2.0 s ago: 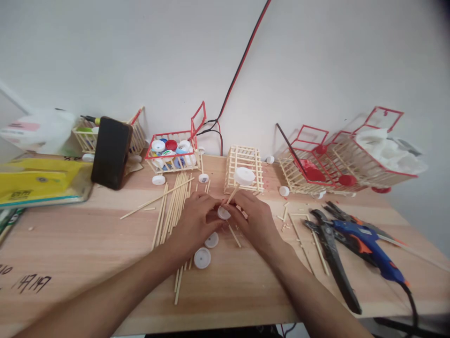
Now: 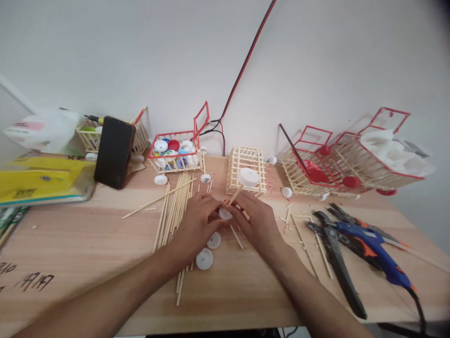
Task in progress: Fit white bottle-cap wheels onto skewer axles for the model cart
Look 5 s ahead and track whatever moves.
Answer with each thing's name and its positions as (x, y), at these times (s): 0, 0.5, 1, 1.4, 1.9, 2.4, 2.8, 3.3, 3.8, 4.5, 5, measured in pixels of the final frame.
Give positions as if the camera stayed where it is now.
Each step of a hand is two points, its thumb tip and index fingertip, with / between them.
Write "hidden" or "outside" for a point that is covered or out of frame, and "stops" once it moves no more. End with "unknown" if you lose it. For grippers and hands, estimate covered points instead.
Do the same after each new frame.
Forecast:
skewer axle with white bottle-cap wheels: (236, 193) (238, 192) (244, 189) (238, 193) (241, 193) (240, 193) (240, 192) (255, 183) (256, 183) (246, 190) (246, 190)
left hand: (228, 217)/(227, 215) (229, 221)/(228, 213) (230, 223)/(233, 203) (228, 221)/(229, 211) (227, 218)/(231, 209) (227, 217)/(230, 211) (227, 217)/(229, 210) (228, 221)/(234, 205) (227, 214)/(231, 205) (230, 217)/(234, 208) (230, 219)/(234, 209)
right hand: (228, 206)/(226, 212) (229, 206)/(229, 212) (232, 202)/(233, 209) (230, 206)/(230, 212) (232, 205)/(228, 209) (231, 205)/(229, 212) (231, 205)/(228, 211) (239, 196)/(239, 204) (244, 192)/(242, 204) (232, 204)/(232, 211) (232, 204)/(231, 211)

